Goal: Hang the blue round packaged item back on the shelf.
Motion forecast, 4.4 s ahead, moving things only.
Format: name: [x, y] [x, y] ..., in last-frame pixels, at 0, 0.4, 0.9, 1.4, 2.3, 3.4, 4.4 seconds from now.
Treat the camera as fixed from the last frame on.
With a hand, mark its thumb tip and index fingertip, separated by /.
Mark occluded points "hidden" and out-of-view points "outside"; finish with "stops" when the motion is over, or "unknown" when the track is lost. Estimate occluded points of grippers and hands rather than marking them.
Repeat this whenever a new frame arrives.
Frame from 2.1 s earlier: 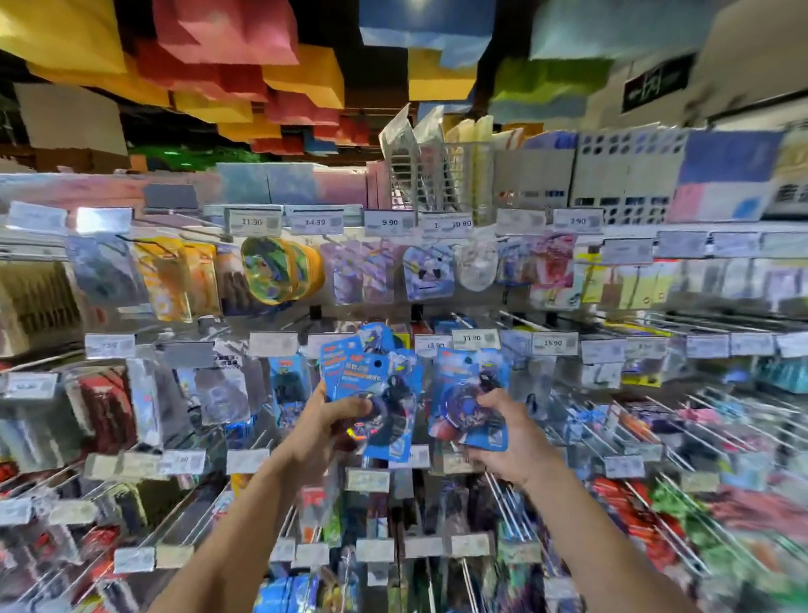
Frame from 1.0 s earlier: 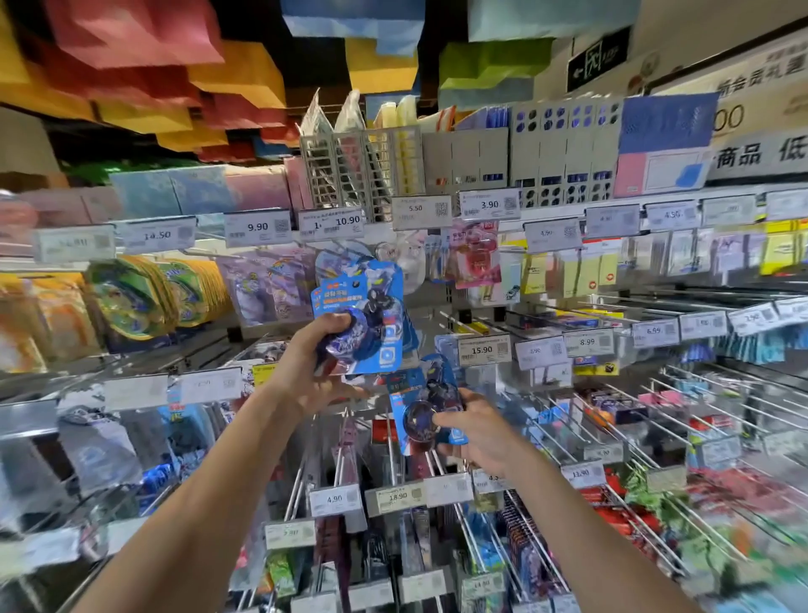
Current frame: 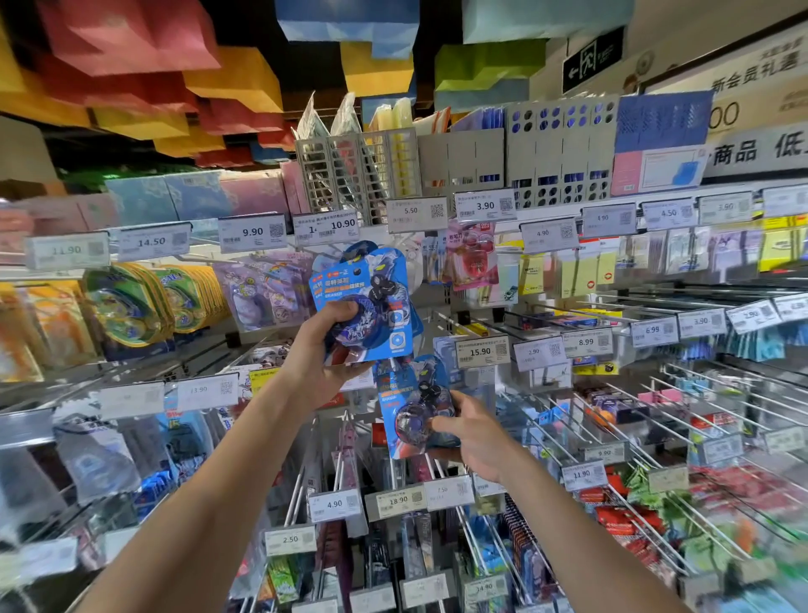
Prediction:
blue carded round correction tape: [418, 408] [406, 398] [400, 377] [398, 382] hidden hidden hidden
blue carded round correction tape: [364, 310] [358, 301] [359, 307] [367, 310] [412, 332] [418, 401] [402, 381]
left hand: [362, 314]/[367, 307] [355, 306]/[364, 301] [360, 312]/[361, 306] [370, 316]/[362, 300] [351, 288]/[362, 288] [351, 287]/[364, 289] [355, 289]/[370, 290]
right hand: [425, 424]/[424, 406] [409, 408]/[411, 400] [398, 388]/[414, 397] [430, 342]/[428, 356] [411, 351]/[432, 325] [425, 423]/[426, 402] [419, 404]/[430, 394]

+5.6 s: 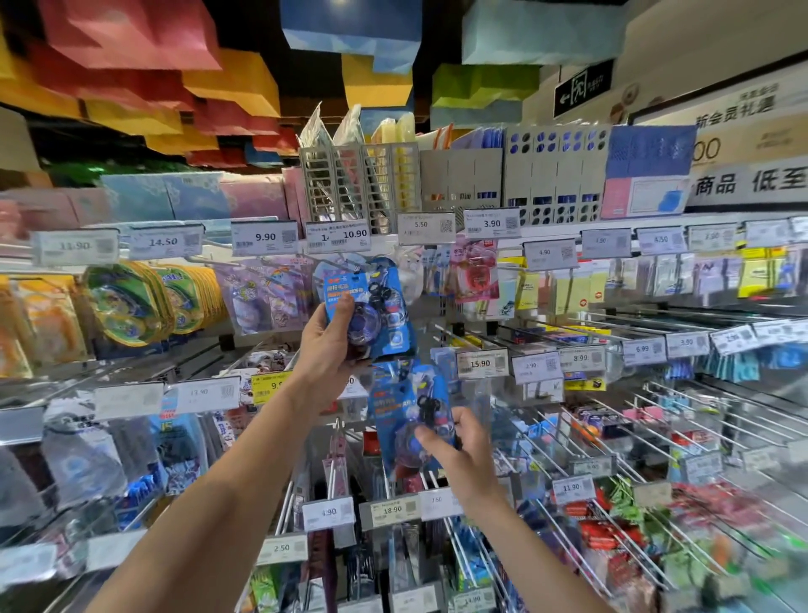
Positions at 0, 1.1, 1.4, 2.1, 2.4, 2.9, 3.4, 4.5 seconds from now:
blue carded round correction tape: [413, 417] [395, 398] [393, 392] [386, 402] hidden hidden hidden hidden
blue carded round correction tape: [367, 316] [372, 320] [370, 321] [392, 330] [417, 416] [408, 421] [402, 410] [397, 395]
left hand: [350, 297]/[360, 302] [356, 300]/[368, 307] [357, 304]/[368, 309] [350, 297]/[374, 314] [362, 330]/[365, 316] [372, 340]/[368, 317] stops
right hand: [417, 428]/[432, 429] [403, 396]/[416, 402] [404, 402]/[420, 390] [387, 353]/[409, 349] [419, 440]/[433, 422] [413, 438]/[421, 418] [409, 431]/[409, 408] [397, 402]/[421, 398]

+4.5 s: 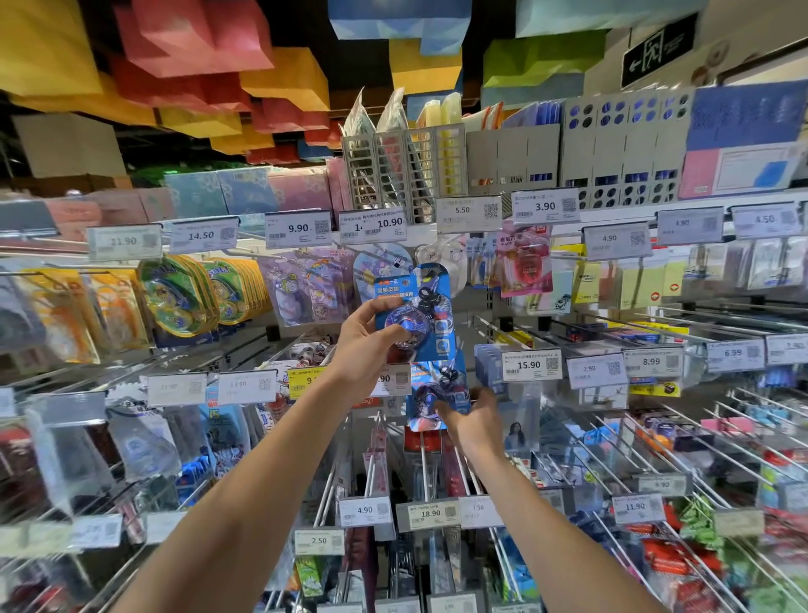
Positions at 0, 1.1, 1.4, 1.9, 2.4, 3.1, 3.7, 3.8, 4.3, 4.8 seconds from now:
blue carded round correction tape: [415, 320] [456, 424] [456, 418] [452, 413] [440, 396] [440, 400] [440, 400] [440, 400] hidden hidden
white hinged price tag: hidden [426, 330] [427, 329] [428, 329] [428, 342] [429, 365] [429, 365] [429, 365] hidden hidden
left hand: [406, 336]/[407, 308] [381, 298]/[390, 289] [383, 297]/[393, 293] [389, 300]/[400, 299] [393, 306]/[403, 308] [410, 412]/[408, 402] [282, 563]/[282, 514] outside/[240, 583] unknown
right hand: [436, 401]/[463, 398] [460, 437]/[474, 421] [464, 435]/[479, 419] [461, 437]/[471, 423] [443, 412]/[458, 407] [449, 466]/[458, 454] [340, 544]/[346, 480] [309, 589]/[314, 517] unknown

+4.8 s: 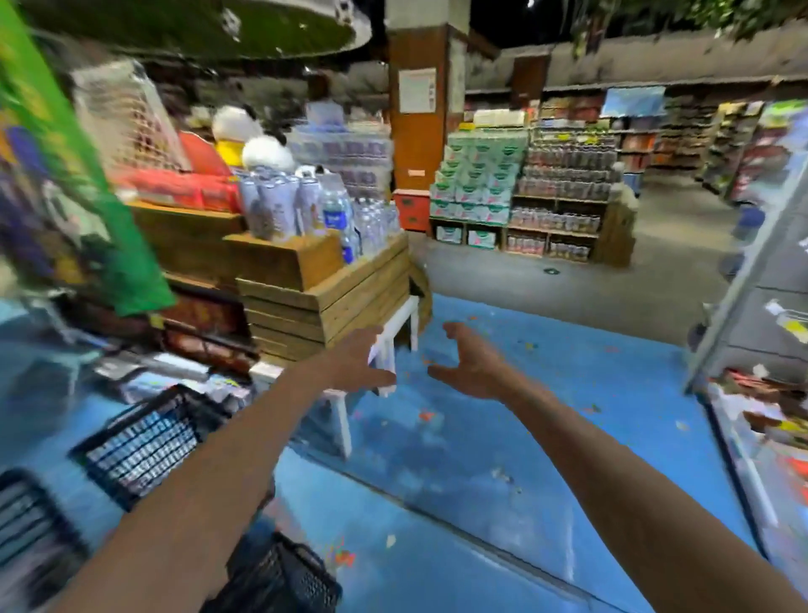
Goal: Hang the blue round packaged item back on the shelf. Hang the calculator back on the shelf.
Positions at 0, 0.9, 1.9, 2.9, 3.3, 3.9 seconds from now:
boxed calculator with red top: hidden outside [7, 582] [29, 598] [2, 594] outside
left hand: [395, 379]/[383, 331] outside outside outside/[12, 604] outside outside
right hand: [430, 369]/[446, 330] outside outside/[17, 573] [8, 591]/[25, 591] outside/[14, 579] outside

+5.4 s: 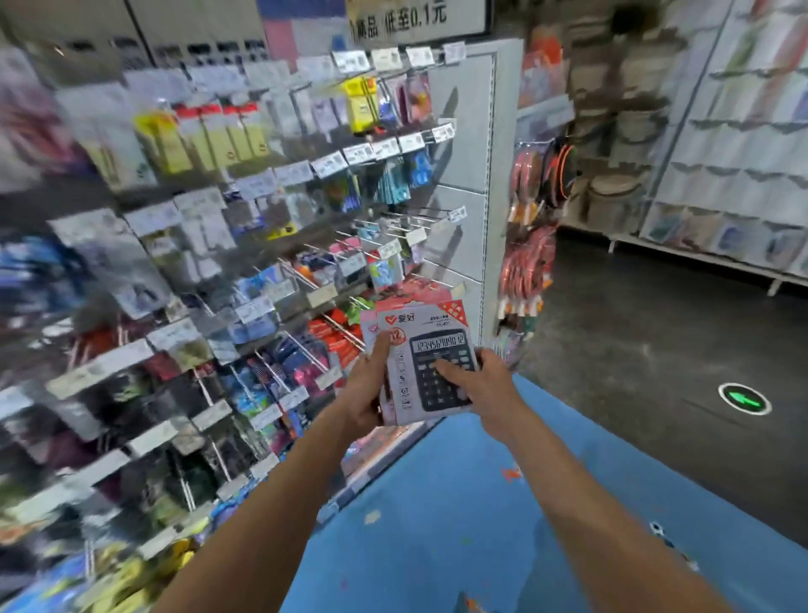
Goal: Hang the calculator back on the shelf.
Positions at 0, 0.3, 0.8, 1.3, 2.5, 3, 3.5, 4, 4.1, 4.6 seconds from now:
boxed calculator with red top: [429, 361] [421, 281] [421, 274] [428, 277] [388, 281] [387, 281] [373, 275] hidden hidden hidden
boxed calculator with pink top: [371, 348] [364, 279] [366, 277] [389, 298] [368, 312] [363, 311] [363, 315] [385, 290] [386, 287] [382, 283]
left hand: [393, 328]/[414, 348] [378, 261]/[391, 275] [359, 254]/[351, 274] [382, 292]/[379, 295] [362, 306]/[359, 307] [358, 305]/[351, 305] [356, 309]/[350, 309] [376, 286]/[371, 284] [375, 281]/[372, 279] [370, 277]/[370, 281]
right hand: [433, 367]/[450, 363] [427, 283]/[434, 282] [430, 280]/[430, 274] [436, 284]/[433, 276] [394, 286]/[392, 278] [393, 282]/[389, 278] [382, 278]/[380, 275] [397, 284]/[396, 276] [398, 281]/[398, 273] [391, 276]/[391, 270]

